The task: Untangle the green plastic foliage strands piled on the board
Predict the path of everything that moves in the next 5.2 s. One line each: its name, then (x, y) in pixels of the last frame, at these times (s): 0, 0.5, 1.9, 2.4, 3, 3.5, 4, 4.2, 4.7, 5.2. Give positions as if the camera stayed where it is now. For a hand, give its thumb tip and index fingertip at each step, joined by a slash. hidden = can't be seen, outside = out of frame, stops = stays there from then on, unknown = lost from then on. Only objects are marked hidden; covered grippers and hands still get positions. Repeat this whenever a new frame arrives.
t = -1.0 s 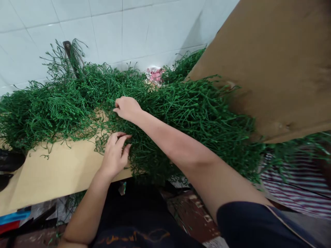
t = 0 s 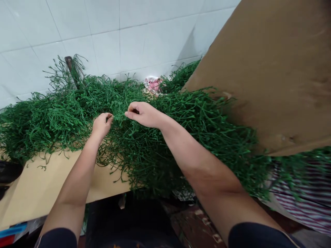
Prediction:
tangled clump of green plastic foliage: (119, 116) (112, 106) (133, 108) (152, 117) (137, 119) (129, 117) (122, 117) (122, 119) (123, 107) (126, 114)
left hand: (112, 117)/(112, 116) (99, 95)/(97, 96) (112, 102)/(110, 101) (90, 102)/(87, 102) (131, 112)/(124, 110) (136, 128)/(131, 139) (129, 131)/(128, 134) (131, 132)/(129, 144) (130, 147)/(125, 163) (131, 141)/(130, 138)
right hand: (125, 114)/(132, 117) (122, 106)/(124, 99) (152, 80)/(147, 94) (177, 75)/(170, 88) (143, 96)/(147, 106) (137, 102)/(142, 108) (130, 108)/(139, 116) (128, 107)/(137, 115) (136, 85)/(144, 94) (130, 93)/(138, 98)

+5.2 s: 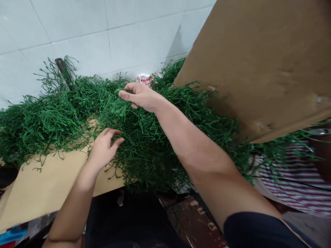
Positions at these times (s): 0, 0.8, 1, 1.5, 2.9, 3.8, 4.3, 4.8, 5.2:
tangled clump of green plastic foliage: (115, 112) (110, 113) (121, 99) (113, 108) (113, 105) (108, 113) (112, 105) (118, 101) (114, 99)
green plastic foliage strand: hidden (123, 122) (158, 154) hidden hidden hidden hidden hidden hidden
green plastic foliage strand: hidden hidden hidden hidden hidden (122, 128) (119, 126) (168, 154) hidden
left hand: (122, 138)/(122, 135) (127, 128)/(122, 143) (144, 151)/(133, 163) (122, 118)/(116, 111) (122, 129)/(118, 123) (122, 134)/(123, 143) (116, 133)/(118, 139) (147, 165)/(148, 179) (126, 148)/(123, 140)
right hand: (116, 92)/(126, 96) (110, 96)/(119, 102) (127, 78)/(134, 88) (117, 95)/(122, 100) (123, 84)/(125, 90) (117, 106)/(119, 108) (116, 97)/(120, 101) (128, 92)/(129, 96) (121, 82)/(122, 90)

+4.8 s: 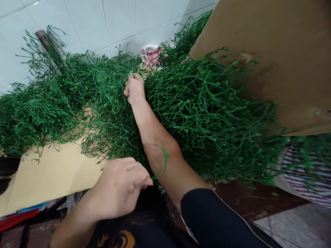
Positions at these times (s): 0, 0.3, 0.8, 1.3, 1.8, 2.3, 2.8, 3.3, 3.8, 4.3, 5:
tangled clump of green plastic foliage: (113, 86) (105, 84) (102, 85) (104, 83) (107, 80) (111, 86) (105, 88) (108, 91) (113, 85) (101, 87) (107, 83)
green plastic foliage strand: hidden hidden hidden hidden hidden hidden hidden (119, 118) (145, 128) hidden hidden
left hand: (137, 166)/(138, 182) (118, 143)/(116, 133) (108, 110)/(111, 121) (135, 157)/(131, 171) (110, 118)/(102, 107) (121, 118)/(120, 128) (119, 111)/(121, 111) (126, 121)/(122, 134) (130, 138)/(131, 137) (103, 102)/(110, 110) (130, 142)/(129, 154)
right hand: (124, 73)/(125, 79) (112, 60)/(114, 71) (111, 50)/(113, 69) unknown

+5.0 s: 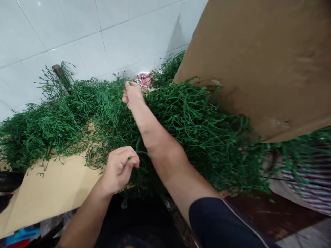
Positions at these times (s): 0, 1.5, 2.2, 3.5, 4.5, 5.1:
tangled clump of green plastic foliage: (111, 102) hidden (105, 125) (112, 121) (100, 121) (98, 123)
left hand: (132, 149)/(132, 162) (124, 147)/(126, 147) (117, 127)/(119, 138) (119, 125)/(112, 120) (98, 145)/(102, 149) (99, 132)/(100, 132)

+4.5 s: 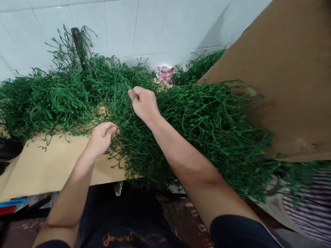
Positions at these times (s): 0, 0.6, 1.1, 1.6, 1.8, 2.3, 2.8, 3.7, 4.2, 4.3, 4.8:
tangled clump of green plastic foliage: (122, 102) (120, 104) (116, 106) (125, 101) (129, 99) (117, 110) (117, 110) (111, 113) stops
left hand: (114, 128)/(116, 133) (120, 114)/(119, 115) (121, 113)/(123, 123) (130, 130)/(128, 143) (125, 125)/(127, 134) (120, 122)/(121, 129) (116, 124)/(118, 131) (112, 123)/(112, 132) (112, 127)/(113, 136) (112, 128)/(113, 137) (111, 128)/(110, 140)
right hand: (130, 88)/(139, 99) (119, 92)/(135, 102) (120, 92)/(130, 99) unknown

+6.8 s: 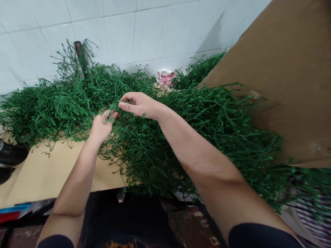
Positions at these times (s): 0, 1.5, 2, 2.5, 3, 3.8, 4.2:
tangled clump of green plastic foliage: (114, 114) (121, 135) (129, 116) (124, 114) (125, 114) (122, 113) (121, 116)
left hand: (116, 113)/(116, 119) (110, 134)/(107, 146) (127, 124)/(125, 128) (122, 128)/(117, 123) (129, 103)/(129, 114) (120, 119)/(116, 132) (123, 121)/(120, 133)

